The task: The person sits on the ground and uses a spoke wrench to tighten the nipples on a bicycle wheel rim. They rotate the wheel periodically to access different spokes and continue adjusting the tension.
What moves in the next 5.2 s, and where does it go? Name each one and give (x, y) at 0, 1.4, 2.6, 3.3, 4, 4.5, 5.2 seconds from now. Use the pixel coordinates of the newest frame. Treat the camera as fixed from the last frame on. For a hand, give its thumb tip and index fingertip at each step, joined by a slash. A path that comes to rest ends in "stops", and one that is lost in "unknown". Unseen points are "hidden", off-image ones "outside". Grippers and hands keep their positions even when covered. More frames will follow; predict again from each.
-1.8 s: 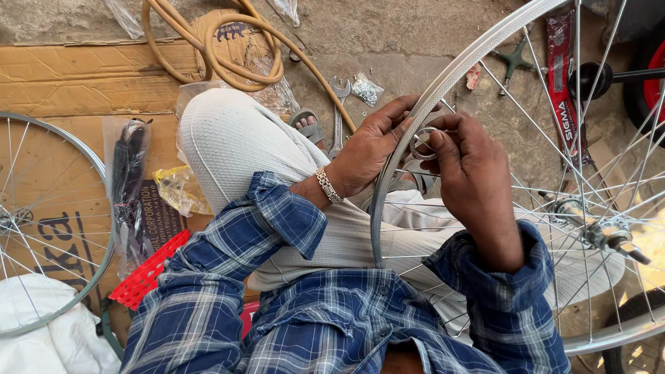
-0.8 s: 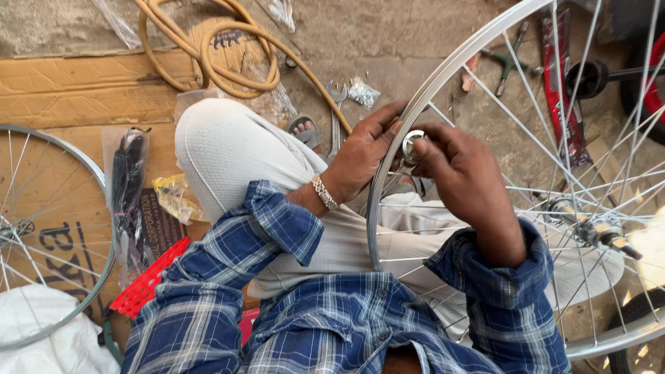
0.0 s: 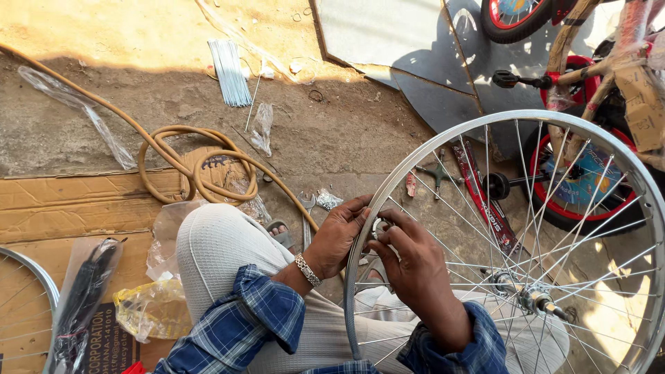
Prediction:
silver spoked bicycle wheel: (517, 286) (534, 267) (527, 282) (529, 296) (521, 291) (518, 288) (523, 288)
round metal spoke wrench: (380, 228) (401, 199) (417, 196) (397, 215) stops
left hand: (367, 209)/(382, 199) (383, 200)/(397, 185) (372, 222)/(384, 201) (379, 212)/(391, 217) (380, 212)/(392, 217) (378, 208)/(389, 215) (373, 210)/(384, 210)
right hand: (371, 243)/(382, 242) (393, 208)/(406, 199) (409, 206)/(423, 197) (403, 224)/(409, 216) (401, 214)/(399, 207) (393, 225)/(403, 220) (387, 224)/(395, 201)

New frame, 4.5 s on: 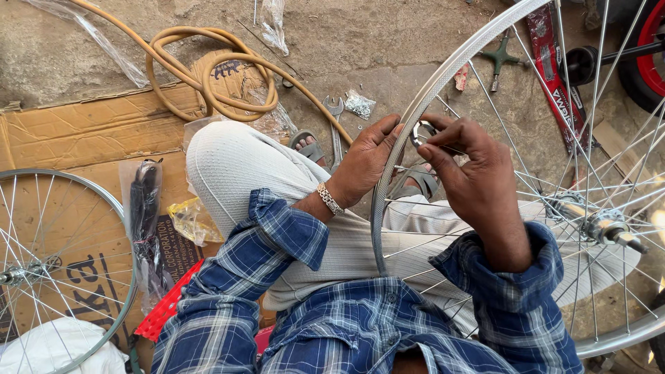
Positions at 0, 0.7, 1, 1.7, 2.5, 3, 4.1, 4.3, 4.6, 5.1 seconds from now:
silver spoked bicycle wheel: (582, 216) (589, 216) (591, 213) (598, 209) (603, 201) (584, 205) (578, 201) (580, 201) (577, 200) (592, 200)
round metal spoke wrench: (424, 134) (423, 135) (422, 128) (420, 137) (425, 150) (417, 137) (412, 135) (415, 137) (412, 139) (418, 132)
left hand: (403, 126)/(418, 133) (398, 129)/(412, 127) (394, 128)/(407, 124) (396, 130)/(409, 137) (394, 143)/(410, 157) (392, 120)/(409, 135) (391, 117)/(407, 134) (391, 119)/(407, 131) (392, 120)/(409, 137) (398, 113)/(413, 128)
right hand: (423, 148)/(435, 141) (415, 147)/(426, 115) (408, 144)/(431, 121) (409, 155)/(423, 158) (428, 149)/(434, 144) (427, 128)/(419, 122) (410, 156)/(422, 153) (409, 155)/(434, 124) (423, 137)/(426, 140) (417, 145)/(431, 131)

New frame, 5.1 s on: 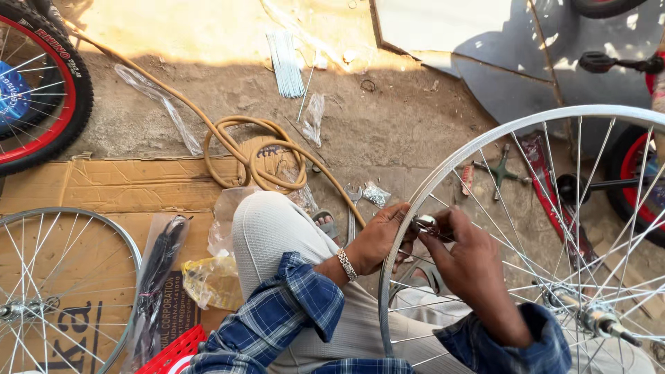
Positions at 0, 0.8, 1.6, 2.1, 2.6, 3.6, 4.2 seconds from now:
round metal spoke wrench: (424, 223) (437, 218) (441, 224) (430, 235) (428, 233) (432, 214) (427, 207)
left hand: (408, 206)/(420, 220) (415, 207)/(425, 223) (408, 213)/(419, 219) (412, 219)/(422, 213) (413, 220)/(422, 213) (421, 191)/(425, 208) (395, 201)/(414, 199)
right hand: (422, 234)/(435, 224) (427, 231)/(440, 232) (450, 231)/(451, 229) (442, 228)/(431, 224) (438, 226)/(426, 221) (429, 217)/(427, 204) (413, 220)/(427, 189)

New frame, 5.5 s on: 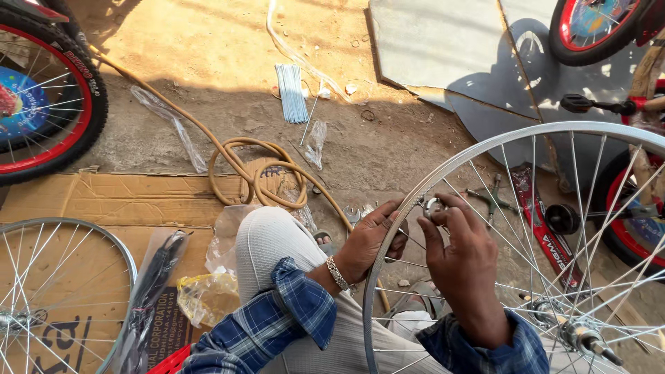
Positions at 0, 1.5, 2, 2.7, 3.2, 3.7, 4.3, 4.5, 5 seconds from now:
silver spoked bicycle wheel: (559, 317) (563, 311) (560, 312) (563, 298) (564, 306) (563, 307) (568, 318) (566, 316) (604, 310)
round metal spoke wrench: (434, 209) (413, 231) (409, 234) (406, 224) (414, 230) (413, 226) (412, 229) (414, 226) (446, 217)
left hand: (395, 213)/(414, 204) (401, 213)/(412, 198) (395, 215)/(407, 203) (396, 210)/(408, 197) (399, 210)/(411, 199) (398, 210)/(410, 199) (404, 213)/(416, 204) (405, 212)/(417, 203) (436, 251)/(425, 209)
right hand: (423, 221)/(436, 224) (417, 223)/(408, 227) (416, 226)/(403, 232) (417, 225)/(418, 235) (406, 232)/(415, 219) (406, 231)/(410, 230) (420, 229)/(422, 240) (420, 234)/(427, 243) (442, 226)/(448, 233)

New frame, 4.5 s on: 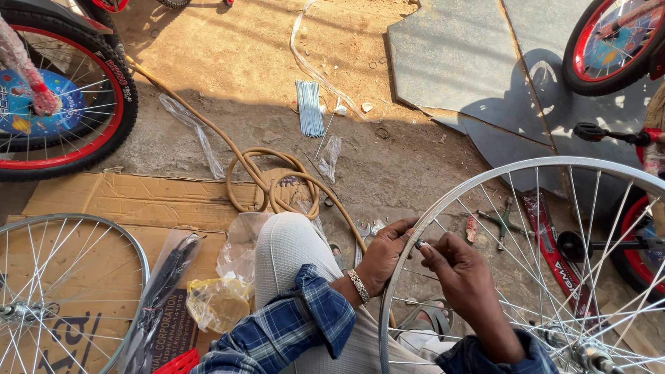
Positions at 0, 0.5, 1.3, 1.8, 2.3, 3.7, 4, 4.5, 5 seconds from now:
silver spoked bicycle wheel: (569, 343) (607, 336) (584, 337) (580, 343) (575, 342) (574, 356) (579, 357) stops
round metal spoke wrench: (421, 245) (453, 238) (465, 220) (451, 244) (443, 247) (433, 252) (432, 252) (436, 259) (430, 254)
left hand: (412, 232)/(424, 224) (443, 271)/(432, 230) (428, 260)/(421, 238) (424, 268)/(428, 240) (421, 268)/(425, 240) (416, 272)/(415, 249) stops
right hand: (427, 253)/(433, 263) (449, 246)/(455, 253) (450, 230)/(470, 235) (450, 249)/(453, 241) (450, 239)/(441, 236) (428, 261)/(440, 252) (434, 261)/(437, 266) (426, 260)/(435, 255) (433, 255)/(429, 249)

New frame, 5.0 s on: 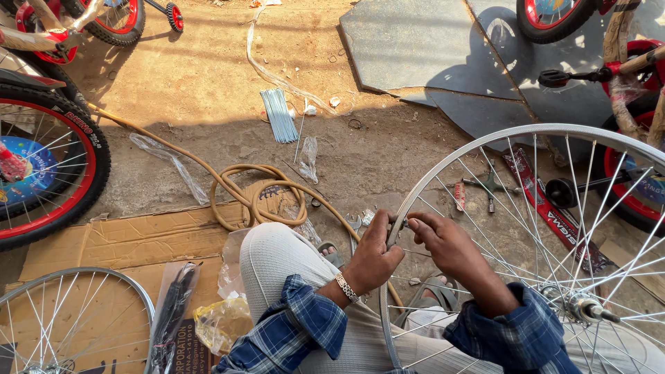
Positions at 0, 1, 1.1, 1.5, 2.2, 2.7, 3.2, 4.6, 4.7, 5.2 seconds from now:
silver spoked bicycle wheel: (563, 296) (552, 283) (550, 280) (546, 275) (546, 283) (541, 283) (539, 284) (543, 280) (537, 276) (541, 280)
round metal spoke wrench: (409, 223) (413, 217) (411, 217) (416, 205) (406, 237) (403, 243) (404, 243) (399, 238) stops
left hand: (397, 248)/(396, 222) (394, 237)/(397, 217) (392, 232)/(396, 217) (383, 224)/(389, 206) (388, 231)/(393, 214) stops
right hand: (411, 224)/(410, 218) (410, 221)/(422, 219) (408, 224)/(420, 221) (414, 213)/(426, 209) (408, 232)/(409, 229) (406, 231)/(412, 238) (404, 243)/(406, 235) (396, 251)/(404, 245) (395, 244)/(403, 230) (405, 242)/(401, 225)

